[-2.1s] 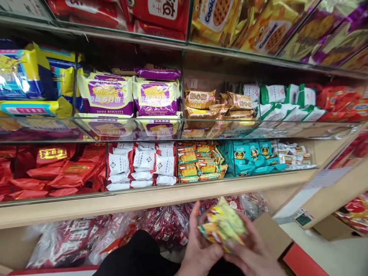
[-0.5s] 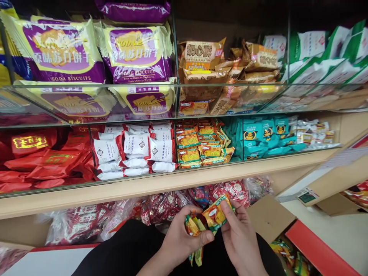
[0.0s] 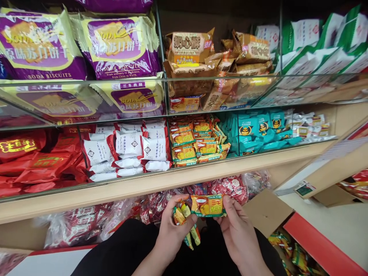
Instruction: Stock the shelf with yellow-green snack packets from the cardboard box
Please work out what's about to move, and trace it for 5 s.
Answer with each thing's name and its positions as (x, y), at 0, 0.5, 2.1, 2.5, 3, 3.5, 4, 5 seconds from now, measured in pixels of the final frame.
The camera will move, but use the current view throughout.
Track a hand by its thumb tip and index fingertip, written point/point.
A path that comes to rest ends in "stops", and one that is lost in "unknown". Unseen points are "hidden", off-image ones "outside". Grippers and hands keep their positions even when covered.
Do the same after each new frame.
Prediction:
yellow-green snack packet: (207, 205) (210, 217) (219, 128) (218, 128) (215, 131) (221, 123) stops
yellow-green snack packet: (194, 232) (196, 242) (186, 233) (187, 232) (184, 213) (191, 216) (190, 220) (194, 202)
yellow-green snack packet: (184, 226) (187, 236) (176, 234) (177, 235) (176, 222) (181, 223) (180, 228) (174, 223)
left hand: (195, 213)/(188, 197) (200, 216)/(200, 219) (190, 205)/(188, 208) (189, 206)/(186, 205) (179, 197)/(177, 193) (187, 197)/(186, 193) (187, 200)/(185, 196) (182, 194)/(178, 198)
right hand: (226, 197)/(221, 199) (224, 201)/(222, 206) (218, 132)/(226, 130) (219, 128)/(225, 127) (217, 149)/(222, 138) (221, 127)/(225, 127) unknown

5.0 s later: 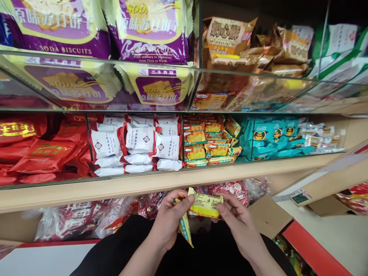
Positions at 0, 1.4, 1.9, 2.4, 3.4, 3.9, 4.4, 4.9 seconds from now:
yellow-green snack packet: (205, 205) (206, 200) (205, 197) (212, 228) (230, 127) (226, 126) (227, 126) (226, 130)
yellow-green snack packet: (185, 226) (189, 222) (198, 237) (191, 256) (192, 241) (193, 242) (191, 232) (191, 220)
left hand: (194, 195)/(189, 199) (194, 196)/(189, 199) (198, 198)/(204, 200) (210, 216)/(214, 214) (209, 212)/(205, 209) (212, 218)/(207, 212) (188, 193)/(192, 201) (184, 189)/(187, 196)
right hand: (219, 202)/(216, 194) (225, 198)/(219, 200) (214, 223)/(206, 213) (222, 205)/(216, 202) (229, 130)/(232, 124) (226, 129)/(231, 123) (227, 124)/(233, 122) (225, 154)/(230, 145)

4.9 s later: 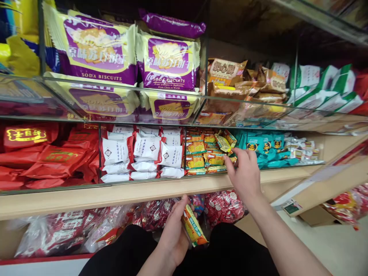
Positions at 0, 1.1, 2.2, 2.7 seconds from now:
yellow-green snack packet: (194, 226) (194, 214) (205, 211) (211, 177)
left hand: (188, 195)/(190, 202) (184, 197)/(185, 193) (202, 207)/(196, 222) (180, 194)/(185, 201)
right hand: (225, 163)/(229, 155) (212, 184)/(215, 181) (212, 223)/(210, 203) (218, 180)/(214, 174)

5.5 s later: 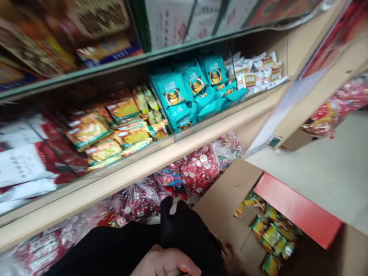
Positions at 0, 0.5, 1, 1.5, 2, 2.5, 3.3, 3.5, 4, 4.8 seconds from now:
yellow-green snack packet: hidden hidden (191, 210) (105, 207) (121, 211) (133, 228) (118, 213) (111, 218) (97, 146) (112, 149)
yellow-green snack packet: hidden hidden (194, 224) (107, 216) (122, 234) (113, 247) (98, 244) (86, 251) (83, 249) (100, 243)
yellow-green snack packet: hidden hidden (192, 237) (101, 236) (107, 244) (99, 260) (81, 256) (68, 266) (66, 267) (84, 262)

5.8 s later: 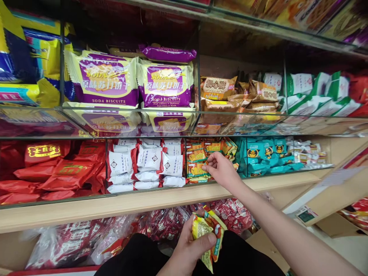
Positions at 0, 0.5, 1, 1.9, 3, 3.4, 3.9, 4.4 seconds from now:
yellow-green snack packet: (212, 166) (214, 165) (222, 187) (217, 211) (218, 167) stops
yellow-green snack packet: (216, 232) (213, 226) (217, 227) (224, 230) (207, 208) (218, 208) (215, 205) (216, 247)
yellow-green snack packet: (202, 239) (200, 232) (200, 235) (204, 232) (196, 219) (198, 222) (193, 217) (202, 223)
left hand: (211, 236)/(204, 213) (209, 227)/(202, 207) (220, 250)/(215, 208) (218, 241)/(209, 214) (200, 209)/(197, 194) (206, 216)/(200, 204) (203, 212)/(194, 204) (218, 232)/(208, 210)
right hand: (204, 166)/(208, 164) (208, 165)/(206, 161) (243, 187)/(237, 182) (230, 214)/(224, 198) (214, 179)/(211, 173) (229, 198)/(229, 198) (234, 200)/(235, 205) (215, 222)/(214, 229)

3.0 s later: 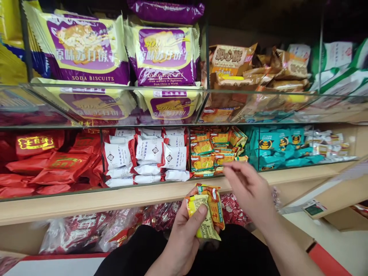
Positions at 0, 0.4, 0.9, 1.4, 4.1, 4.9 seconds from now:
yellow-green snack packet: (213, 204) (225, 204) (222, 201) (223, 246) hidden hidden
yellow-green snack packet: (201, 216) (203, 219) (198, 213) (207, 220) (210, 215) (219, 223)
left hand: (206, 205)/(202, 189) (212, 213)/(205, 199) (209, 208)/(198, 199) (226, 231)/(213, 206) (208, 205)/(209, 201) (208, 206)/(207, 208)
right hand: (221, 173)/(218, 166) (238, 194)/(238, 193) (243, 196)/(244, 201) (222, 219)/(221, 226) unknown

